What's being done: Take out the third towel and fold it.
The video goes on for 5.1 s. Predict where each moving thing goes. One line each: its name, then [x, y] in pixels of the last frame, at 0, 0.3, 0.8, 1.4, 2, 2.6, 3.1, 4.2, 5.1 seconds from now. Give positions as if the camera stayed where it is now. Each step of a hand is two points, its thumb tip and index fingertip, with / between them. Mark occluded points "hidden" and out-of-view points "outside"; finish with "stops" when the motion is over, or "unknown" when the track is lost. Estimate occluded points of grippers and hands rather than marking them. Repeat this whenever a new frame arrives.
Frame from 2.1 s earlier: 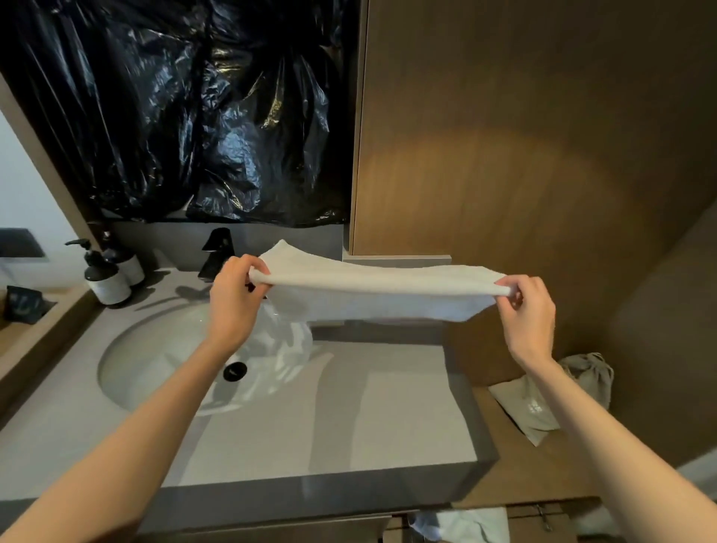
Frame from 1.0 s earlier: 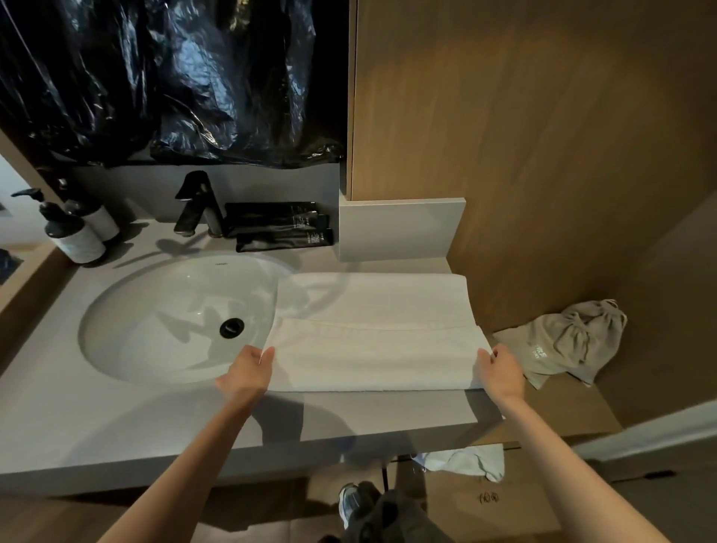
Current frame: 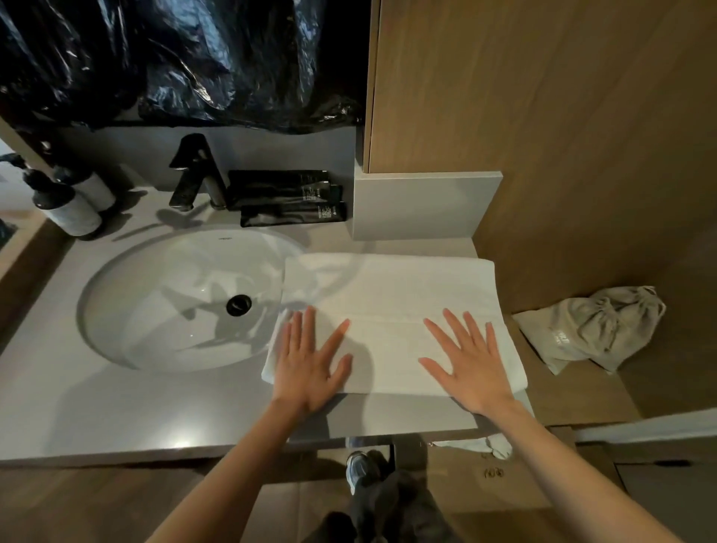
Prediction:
white hand towel: [392, 325] [390, 337] [384, 380] [389, 358] [389, 330] [385, 329] [386, 328] [384, 359] [384, 378]
left hand: [348, 354]/[341, 317] [342, 376]/[333, 330] [320, 459]/[330, 395] [280, 377]/[282, 373] [290, 300]/[282, 320] [278, 302]/[265, 287] [382, 327]/[378, 291] [347, 365]/[332, 322] [321, 392]/[297, 348]
right hand: [425, 358]/[430, 319] [432, 390]/[438, 340] [459, 460]/[447, 387] [497, 379]/[489, 370] [493, 307]/[497, 317] [489, 318]/[504, 301] [382, 316]/[388, 289] [404, 337]/[401, 314] [450, 377]/[473, 338]

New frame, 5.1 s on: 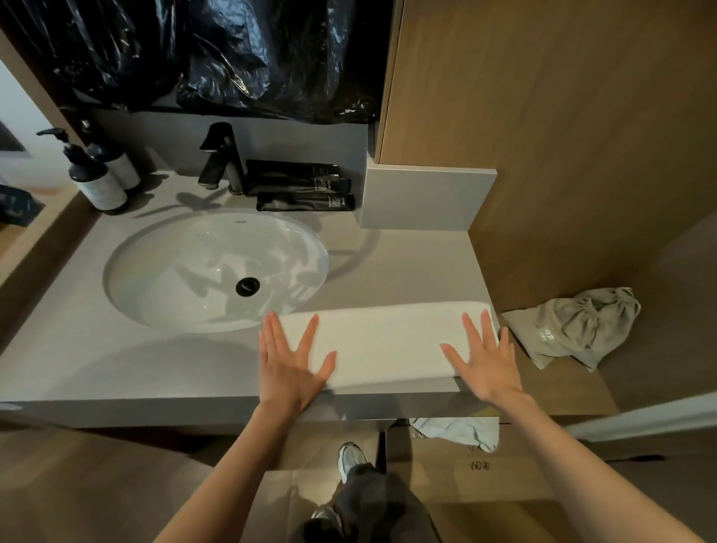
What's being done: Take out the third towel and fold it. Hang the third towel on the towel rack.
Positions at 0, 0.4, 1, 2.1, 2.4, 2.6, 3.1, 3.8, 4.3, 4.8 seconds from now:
white hand towel: [387, 344] [385, 367] [429, 385] outside hidden hidden hidden hidden hidden hidden
left hand: [331, 351]/[309, 315] [331, 351]/[318, 334] [406, 372]/[391, 346] outside unknown
right hand: [446, 345]/[467, 314] [459, 374]/[478, 349] [495, 370]/[523, 353] outside unknown

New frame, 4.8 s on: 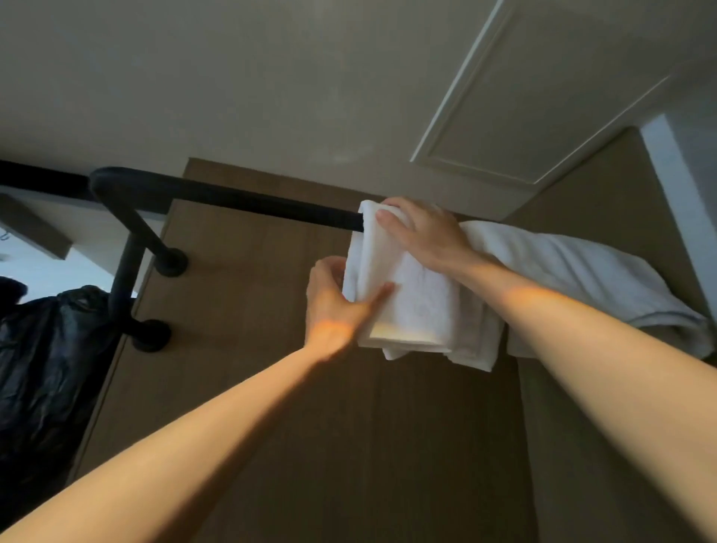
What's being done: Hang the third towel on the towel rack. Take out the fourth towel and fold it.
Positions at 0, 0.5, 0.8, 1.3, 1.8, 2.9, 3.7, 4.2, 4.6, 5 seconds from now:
white hand towel: [410, 286] [410, 284] [387, 282] [393, 273] [402, 262] [413, 278] [411, 271] [427, 274] [428, 278] [434, 288]
left hand: [396, 282]/[349, 256] [371, 290]/[362, 268] [354, 295]/[350, 275] [394, 316]/[375, 305] [359, 268]/[348, 272] [391, 308]/[371, 292] [388, 306]/[377, 292] [405, 307]/[384, 296] [384, 302]/[359, 277] [374, 487]/[363, 396]
right hand: [383, 211]/[383, 208] [377, 217]/[382, 206] [380, 260]/[368, 221] [423, 317]/[386, 241] [477, 304]/[420, 258] [433, 387]/[440, 315] [444, 315]/[421, 288] [458, 353]/[438, 300] [473, 376]/[458, 310] outside/[455, 453]

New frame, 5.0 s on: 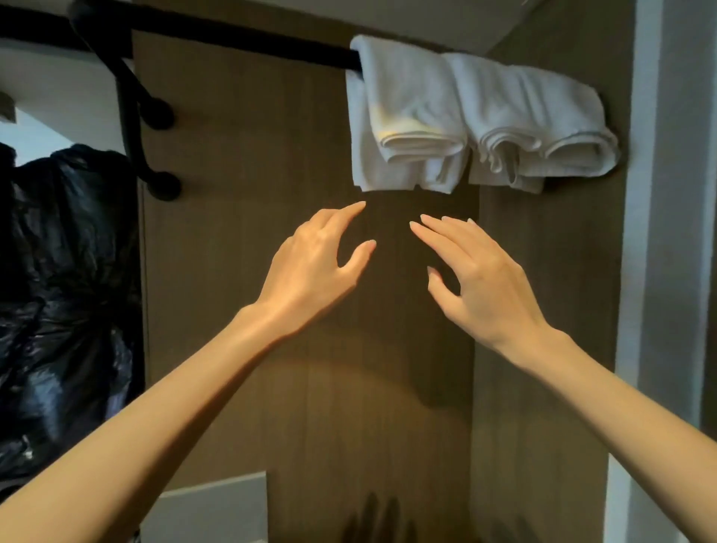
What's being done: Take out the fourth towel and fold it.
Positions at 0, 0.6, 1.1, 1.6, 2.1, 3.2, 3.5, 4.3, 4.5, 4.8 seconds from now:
left hand: [370, 239]/[360, 195] [433, 496]/[418, 448] outside outside outside outside outside outside outside outside
right hand: [431, 271]/[418, 224] [489, 523]/[465, 481] outside outside outside outside outside outside outside outside

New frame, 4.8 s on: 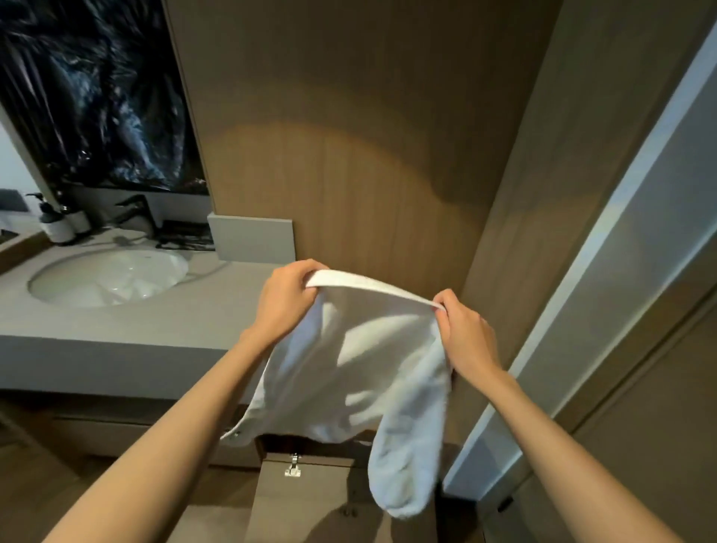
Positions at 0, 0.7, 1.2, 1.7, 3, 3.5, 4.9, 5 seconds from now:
white hand towel: [364, 369] [275, 433] [209, 390] [134, 355] [174, 200] [156, 234] [203, 289] [205, 288]
left hand: [308, 287]/[328, 277] [298, 316]/[287, 304] [191, 357]/[189, 355] [55, 249]/[64, 256] [130, 72]/[137, 76] [136, 122]/[142, 123] [168, 307]/[185, 301] [167, 309]/[187, 299]
right hand: [438, 307]/[436, 312] [298, 325]/[301, 318] [226, 234]/[234, 250] [213, 235]/[229, 251] [253, 96]/[255, 103] [248, 141]/[247, 147] [242, 312]/[245, 305] [248, 309]/[250, 303]

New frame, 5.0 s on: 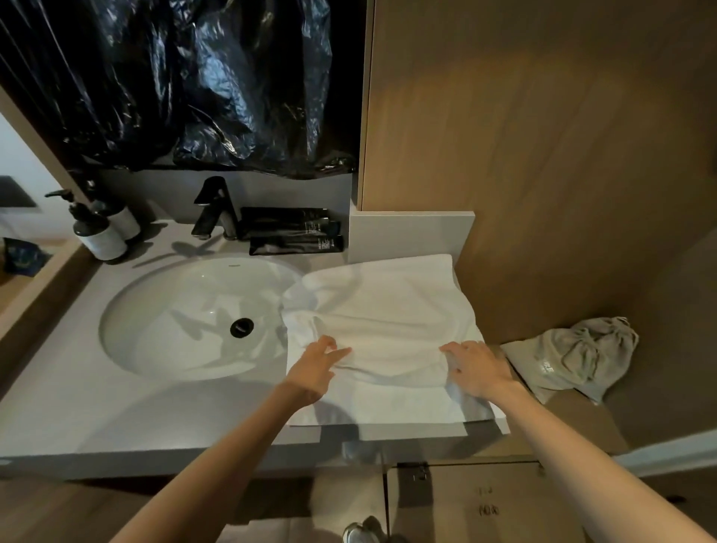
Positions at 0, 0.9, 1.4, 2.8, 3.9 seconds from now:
white hand towel: [387, 336] [383, 345] [380, 346] [380, 352] [380, 354]
left hand: [329, 367]/[347, 345] [306, 438]/[304, 398] [307, 434]/[306, 404] [295, 437]/[290, 429] [288, 438]/[283, 422]
right hand: [454, 362]/[441, 346] [320, 367]/[314, 347] [333, 424]/[320, 409] [505, 408]/[495, 395] [504, 466]/[495, 410]

